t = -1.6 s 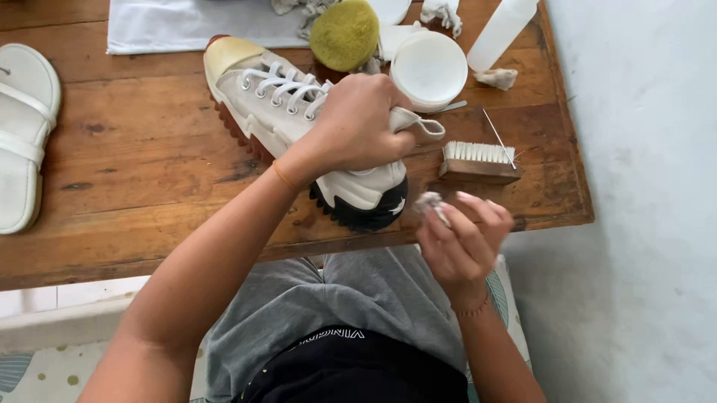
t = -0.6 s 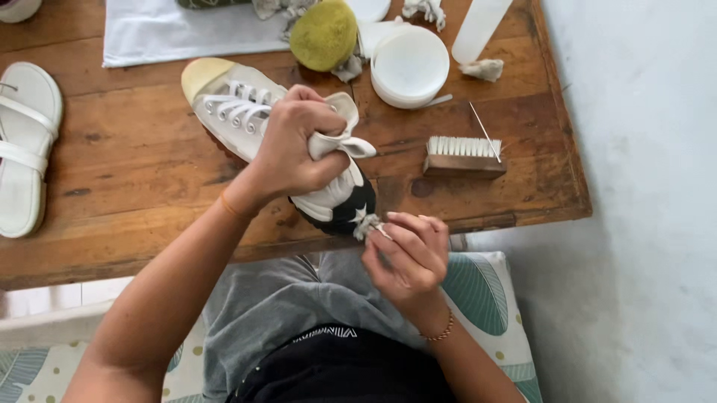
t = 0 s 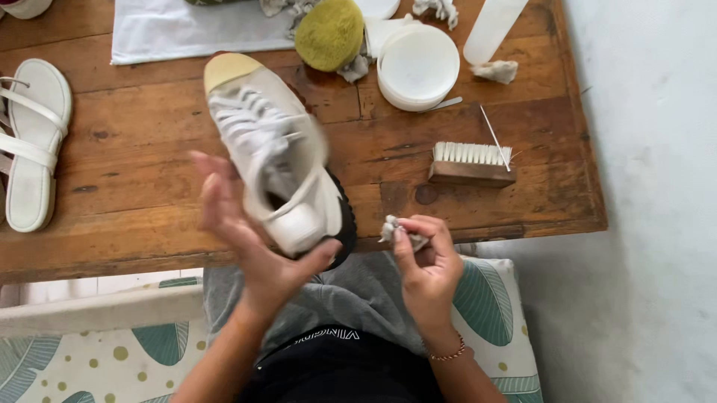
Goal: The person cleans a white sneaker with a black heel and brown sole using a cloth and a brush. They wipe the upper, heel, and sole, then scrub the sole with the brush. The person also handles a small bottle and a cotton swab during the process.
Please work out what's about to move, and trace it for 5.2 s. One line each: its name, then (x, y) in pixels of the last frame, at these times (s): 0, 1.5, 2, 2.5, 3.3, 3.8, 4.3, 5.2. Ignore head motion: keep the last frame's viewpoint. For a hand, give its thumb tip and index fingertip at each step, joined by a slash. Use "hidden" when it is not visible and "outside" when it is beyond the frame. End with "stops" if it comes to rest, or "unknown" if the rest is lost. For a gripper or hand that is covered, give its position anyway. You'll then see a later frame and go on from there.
white high-top sneaker with black heel: (280, 157) (203, 164) (113, 58) (105, 51) (164, 46) (124, 27) (135, 39) (95, 24)
small crumpled white cleaning cloth: (399, 232) (319, 221) outside outside (264, 31) outside outside (193, 44)
left hand: (338, 245)/(218, 179) (226, 199)/(181, 172) (166, 165)/(110, 82) (104, 5)/outside (289, 119)/outside (246, 88)/outside (239, 135)/outside (246, 67)/outside
right hand: (397, 235)/(399, 226) (316, 220)/(314, 210) outside/(250, 6) outside (251, 12)/(283, 4) outside outside (174, 51)/(205, 53)

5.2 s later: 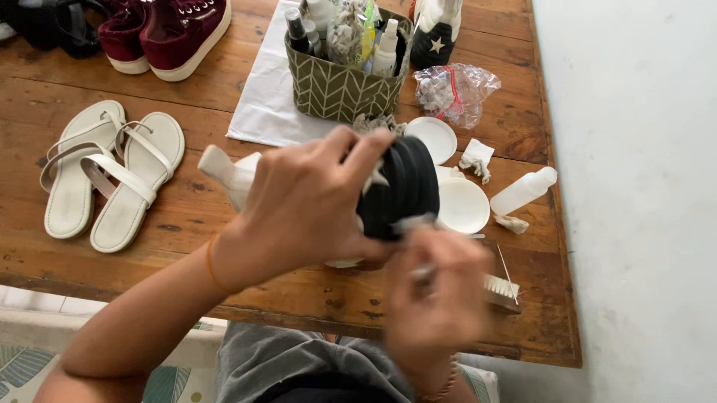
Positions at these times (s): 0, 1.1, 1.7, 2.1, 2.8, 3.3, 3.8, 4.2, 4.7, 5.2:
white high-top sneaker with black heel: (347, 196) (331, 186) (322, 178) (333, 175) (316, 164) (327, 170) (327, 168) (321, 167) (316, 164) (316, 162)
small crumpled white cleaning cloth: (417, 235) (424, 199) (386, 182) (394, 193) (365, 184) (382, 161) (388, 162) (388, 176) (355, 182) (376, 169)
left hand: (421, 239)/(384, 138) (397, 229)/(352, 118) (385, 198)/(333, 107) (358, 222)/(361, 80) (342, 192)/(329, 79) (350, 196)/(358, 86) (349, 205)/(353, 84) (348, 196)/(341, 81) (327, 200)/(330, 74) (335, 191)/(326, 70)
right hand: (411, 239)/(416, 237) (412, 186)/(439, 174) (377, 187)/(390, 200) (384, 206)/(401, 218) (345, 183)/(353, 196) (350, 153)/(356, 175) (370, 162)/(378, 181) (378, 181)/(383, 207) (351, 195)/(349, 200) (383, 181)/(386, 194)

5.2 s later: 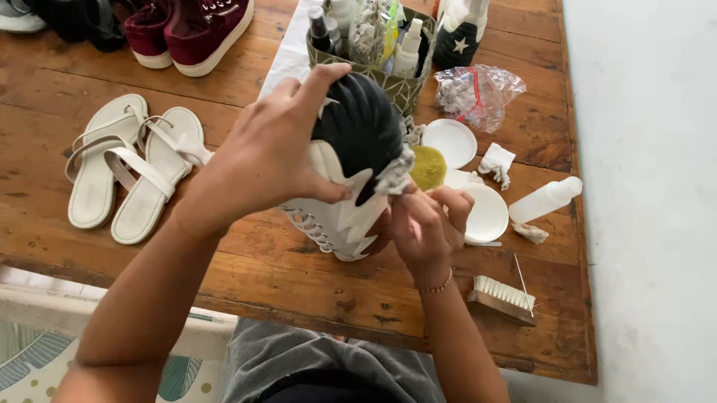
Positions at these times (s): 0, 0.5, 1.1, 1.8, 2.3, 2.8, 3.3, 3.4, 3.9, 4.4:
white high-top sneaker with black heel: (334, 166) (333, 169) (331, 175) (325, 171) (327, 170) (333, 167) (338, 163) (340, 163) (350, 168) (344, 166)
small crumpled white cleaning cloth: (394, 174) (396, 172) (418, 209) (434, 203) (380, 203) (390, 210) (386, 203) (388, 203) (404, 207) (431, 189)
left hand: (352, 196)/(348, 73) (348, 203)/(348, 75) (358, 205)/(345, 83) (363, 198)/(326, 92) (365, 196)/(327, 98) (370, 211)/(351, 112) (376, 196)/(354, 98) (377, 198)/(355, 100) (386, 205)/(372, 106) (386, 203)/(363, 104)
right hand: (401, 186)/(403, 200) (393, 178)/(406, 170) (427, 212)/(437, 213) (458, 181)/(459, 186) (385, 202)/(394, 178) (406, 195)/(406, 197) (394, 202)/(399, 166) (402, 202)/(405, 170) (402, 209)/(414, 162) (430, 185)/(437, 152)

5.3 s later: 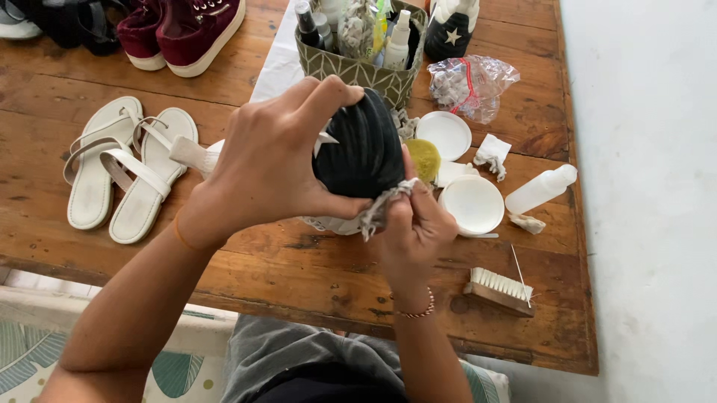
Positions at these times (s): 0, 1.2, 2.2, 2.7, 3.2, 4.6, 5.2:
small crumpled white cleaning cloth: (387, 204) (421, 201) (403, 193) (453, 177) (413, 213) (422, 173) (406, 170)
left hand: (376, 201)/(352, 102) (370, 209)/(343, 109) (388, 202)/(355, 114) (386, 216)/(350, 117) (393, 216)/(351, 112) (374, 208)/(363, 122) (376, 191)/(351, 111)
right hand: (407, 195)/(408, 154) (419, 193)/(399, 168) (398, 189)/(417, 145) (465, 177)/(495, 135) (417, 212)/(455, 175) (418, 170)/(412, 135) (402, 184)/(425, 136)

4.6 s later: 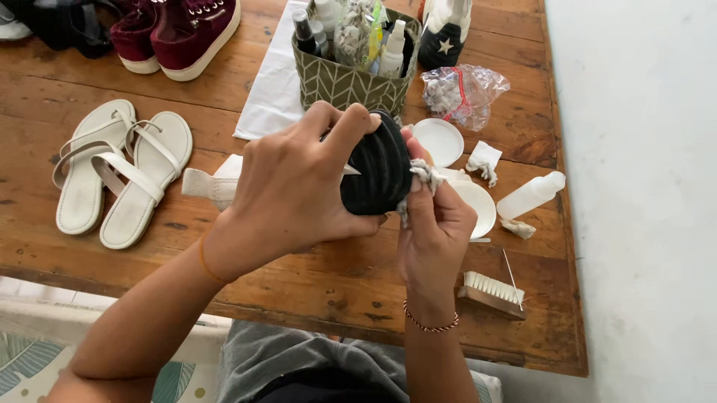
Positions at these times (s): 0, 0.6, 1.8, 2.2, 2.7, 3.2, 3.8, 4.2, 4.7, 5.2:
white high-top sneaker with black heel: (342, 179) (337, 166) (331, 168) (336, 174) (343, 170) (336, 169) (340, 171) (334, 168) (327, 154) (339, 147)
small crumpled white cleaning cloth: (421, 179) (406, 177) (415, 167) (440, 139) (408, 194) (405, 193) (393, 205) (385, 202) (474, 115) (397, 179)
left hand: (374, 213)/(365, 130) (376, 197)/(354, 118) (367, 206)/(353, 124) (371, 221)/(369, 132) (377, 212)/(371, 121) (372, 208)/(364, 125) (392, 209)/(362, 125) (376, 207)/(357, 125) (348, 204)/(359, 112) (369, 188)/(377, 89)
right hand: (418, 176)/(411, 142) (402, 190)/(424, 143) (400, 172)/(395, 137) (433, 137)/(424, 135) (404, 191)/(412, 151) (394, 197)/(410, 151) (386, 208)/(409, 148) (368, 196)/(399, 155) (453, 105)/(440, 94) (402, 188)/(418, 131)

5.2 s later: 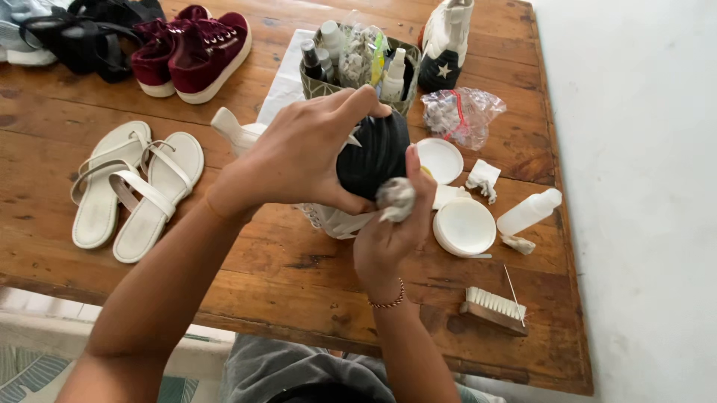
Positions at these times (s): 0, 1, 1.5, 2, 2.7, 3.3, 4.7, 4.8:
white high-top sneaker with black heel: (342, 168) (340, 155) (331, 146) (322, 147) (331, 147) (333, 145) (326, 135) (329, 135)
small crumpled white cleaning cloth: (395, 198) (384, 187) (365, 185) (438, 172) (374, 156) (362, 162) (324, 188) (319, 193)
left hand: (369, 206)/(377, 116) (331, 79)/(385, 119) (328, 86)/(372, 117) (307, 68)/(356, 111) (341, 65)/(363, 103) (365, 71)/(356, 109) (324, 48)/(353, 87) (333, 51)/(354, 91)
right hand: (399, 207)/(415, 153) (375, 182)/(401, 127) (339, 174)/(375, 122) (434, 145)/(444, 136) (369, 167)/(376, 151) (358, 174)/(350, 173) (325, 175)/(332, 176) (331, 171)/(334, 173)

